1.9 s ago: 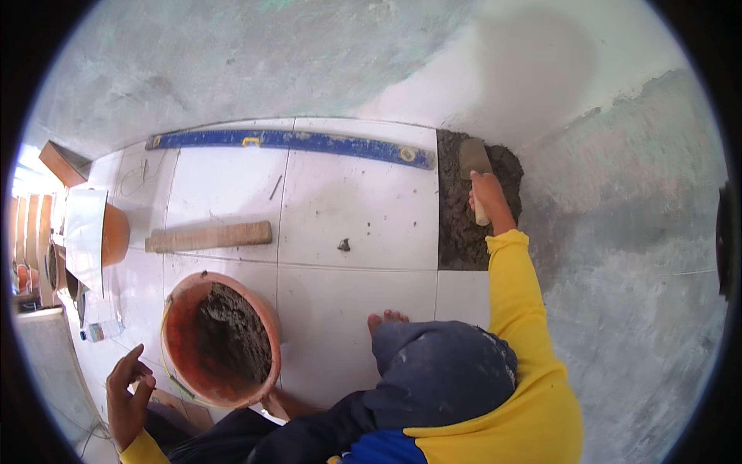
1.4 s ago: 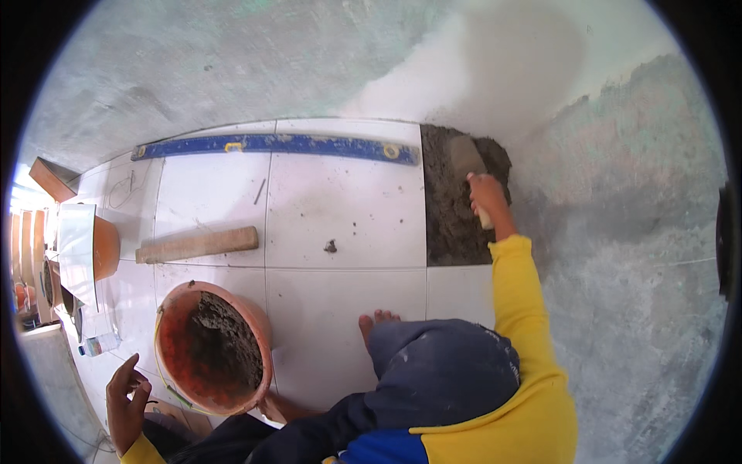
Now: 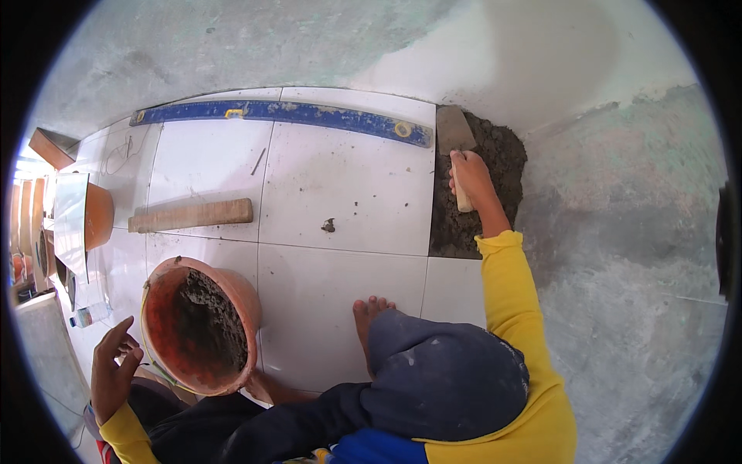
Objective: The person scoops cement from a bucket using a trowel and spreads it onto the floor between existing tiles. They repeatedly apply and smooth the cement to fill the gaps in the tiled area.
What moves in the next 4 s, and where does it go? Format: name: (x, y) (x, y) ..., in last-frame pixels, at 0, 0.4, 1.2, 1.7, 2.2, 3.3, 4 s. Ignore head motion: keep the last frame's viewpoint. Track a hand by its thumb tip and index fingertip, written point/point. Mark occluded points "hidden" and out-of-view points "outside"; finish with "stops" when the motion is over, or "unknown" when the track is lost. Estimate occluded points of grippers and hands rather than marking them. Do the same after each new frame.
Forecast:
wooden-handled trowel: (456, 138) (477, 152) (510, 152) (472, 128) (507, 186) (466, 160) (505, 210)
left hand: (138, 357)/(130, 321) (139, 356)/(132, 321) (146, 355)/(139, 318) (145, 355)/(138, 318) (138, 357)/(135, 327) (137, 348)/(132, 318) (126, 334)/(128, 323)
right hand: (455, 154)/(454, 165) (471, 169)/(470, 181) (503, 176)/(512, 174) (479, 159)/(486, 152) (504, 208)/(500, 213) (463, 176)/(464, 191) (499, 233)/(497, 243)

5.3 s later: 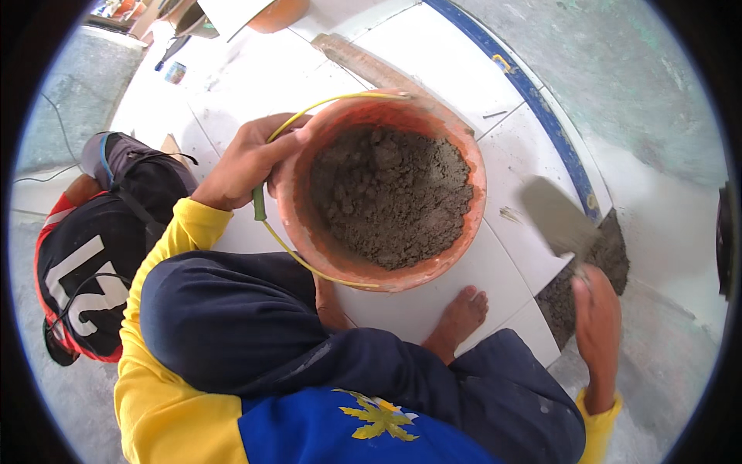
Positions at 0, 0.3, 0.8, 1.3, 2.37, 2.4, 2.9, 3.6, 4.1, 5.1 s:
wooden-handled trowel: (563, 227) (478, 221) (441, 209) (379, 189) (565, 318) (564, 315) (564, 301) (593, 278) (538, 312) (554, 325)
orange cement bucket with yellow handle: (380, 193) (400, 210) (387, 200) (360, 188) stops
left hand: (305, 134)/(319, 129) (363, 151)/(372, 140) (345, 137)/(359, 130) (290, 129)/(303, 125) (290, 58)/(302, 43) (309, 53)/(321, 37) (326, 68)/(337, 53) (301, 80)/(314, 61) (313, 86)/(323, 68) (312, 84)/(321, 68)
right hand: (581, 283)/(586, 264) (509, 241)/(526, 243) (416, 244)/(436, 258) (428, 190)/(450, 214) (567, 336)/(554, 340) (563, 335)/(550, 339) (566, 320)/(551, 324) (595, 295)/(584, 301) (542, 333)/(528, 341) (540, 350)/(534, 355)

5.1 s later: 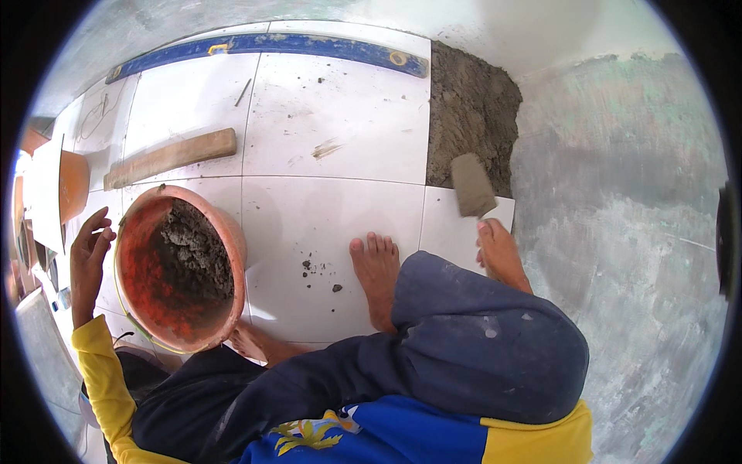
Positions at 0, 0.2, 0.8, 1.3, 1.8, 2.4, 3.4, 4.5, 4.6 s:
wooden-handled trowel: (474, 193) (457, 195) (480, 177) (467, 173) (463, 120) (503, 173) (330, 307) (223, 239) (230, 249)
orange cement bucket with yellow handle: (181, 268) (181, 268) (181, 268) (181, 268) (181, 268) (181, 268) (181, 268) (200, 272) (204, 270)
left hand: (107, 232)/(106, 211) (108, 227)/(107, 207) (99, 227)/(97, 208) (102, 231)/(100, 213) (93, 256)/(91, 238) (99, 243)/(97, 229) (102, 214)/(103, 200) (129, 278)/(140, 253) (132, 274)/(143, 250)
right hand: (480, 225)/(481, 233) (475, 228)/(478, 228) (491, 210)/(493, 208) (465, 192)/(450, 196) (466, 133)/(468, 149) (503, 197)/(509, 203) (365, 302)/(364, 289) (232, 261)/(251, 242) (234, 264)/(253, 245)

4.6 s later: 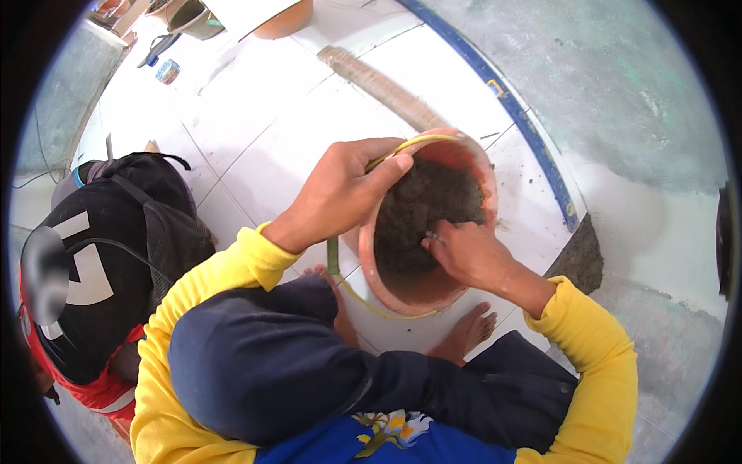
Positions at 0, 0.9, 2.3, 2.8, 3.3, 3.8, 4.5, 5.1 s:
wooden-handled trowel: (429, 225) (439, 215) (581, 335) (553, 333) (567, 283) (489, 228) (436, 235) (410, 203)
orange cement bucket with yellow handle: (424, 223) (442, 210) (367, 188) (367, 188) (374, 183) (443, 218) (421, 220) (373, 197)
left hand: (407, 160)/(408, 154) (435, 143)/(435, 139) (362, 66)/(384, 47) (340, 68)/(353, 54) (317, 112)/(295, 130) (458, 149)/(421, 159) (437, 147)/(410, 159) (353, 104)/(326, 124)
right hand: (430, 240)/(445, 239) (445, 240)/(447, 240) (562, 346)/(567, 348) (545, 347)/(535, 352) (562, 323)/(563, 313) (511, 242)/(520, 238) (456, 251)/(464, 255) (444, 232)/(454, 237)

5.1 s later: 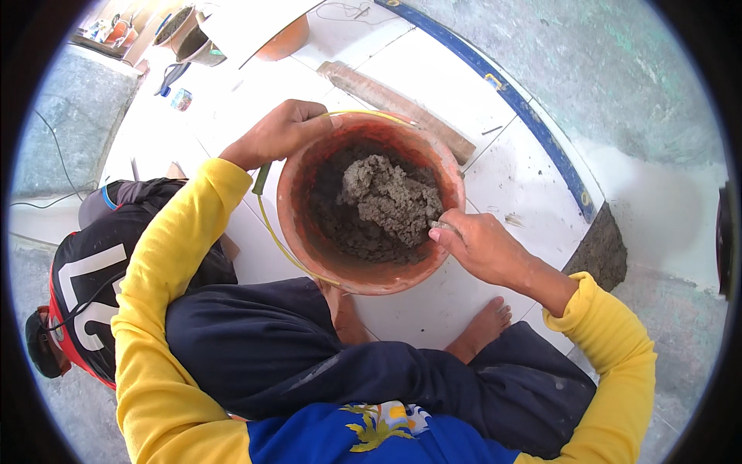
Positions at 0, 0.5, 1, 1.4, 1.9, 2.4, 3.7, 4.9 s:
wooden-handled trowel: (405, 206) (524, 256) (620, 324) (579, 331) (557, 328) (573, 322) (591, 315) (608, 259)
orange cement bucket with yellow handle: (371, 203) (330, 184) (361, 185) stops
left hand: (341, 119)/(322, 139) (290, 115)/(272, 129) (307, 82)/(325, 66) (352, 113)/(367, 93) (345, 95)/(363, 80) (332, 92)/(348, 75) (338, 99)/(353, 84) (312, 108)/(323, 91)
right hand: (437, 232)/(451, 237) (549, 298)/(547, 290) (605, 337)/(607, 339) (576, 351)/(564, 355) (552, 346)/(539, 344) (563, 331)/(551, 328) (586, 329)/(575, 332) (606, 271)/(596, 278)

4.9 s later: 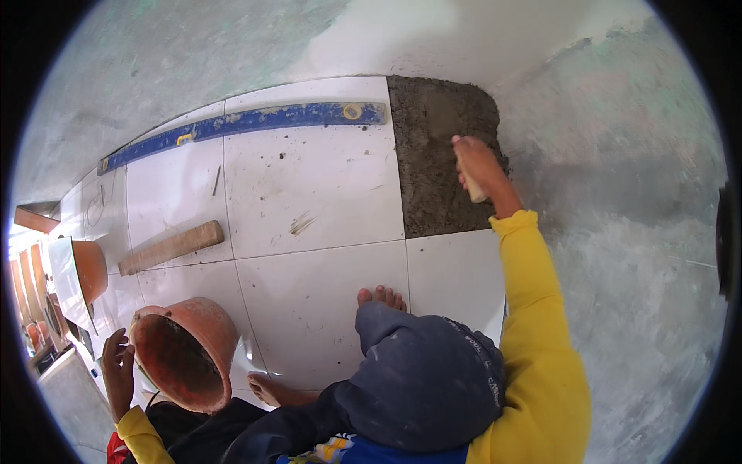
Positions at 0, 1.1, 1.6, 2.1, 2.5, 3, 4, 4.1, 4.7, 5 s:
wooden-handled trowel: (446, 123) (438, 185) (413, 107) (443, 185) (516, 181) (508, 240) (477, 159) (480, 155) (509, 146) (488, 122)
left hand: (128, 349)/(121, 330) (124, 348)/(118, 329) (126, 353)/(118, 332) (127, 356)/(120, 337) (126, 342)/(121, 324) (126, 343)/(122, 325) (127, 345)/(120, 328) (127, 345)/(121, 328) (133, 360)/(127, 343) (136, 360)/(128, 344)
right hand: (455, 138)/(456, 153) (451, 214)/(460, 209) (413, 127)/(419, 131) (451, 221)/(458, 223) (505, 216)/(516, 211) (491, 262)/(504, 256) (476, 182)/(460, 184) (475, 173)/(460, 174) (488, 169)/(497, 172) (475, 142)/(488, 141)

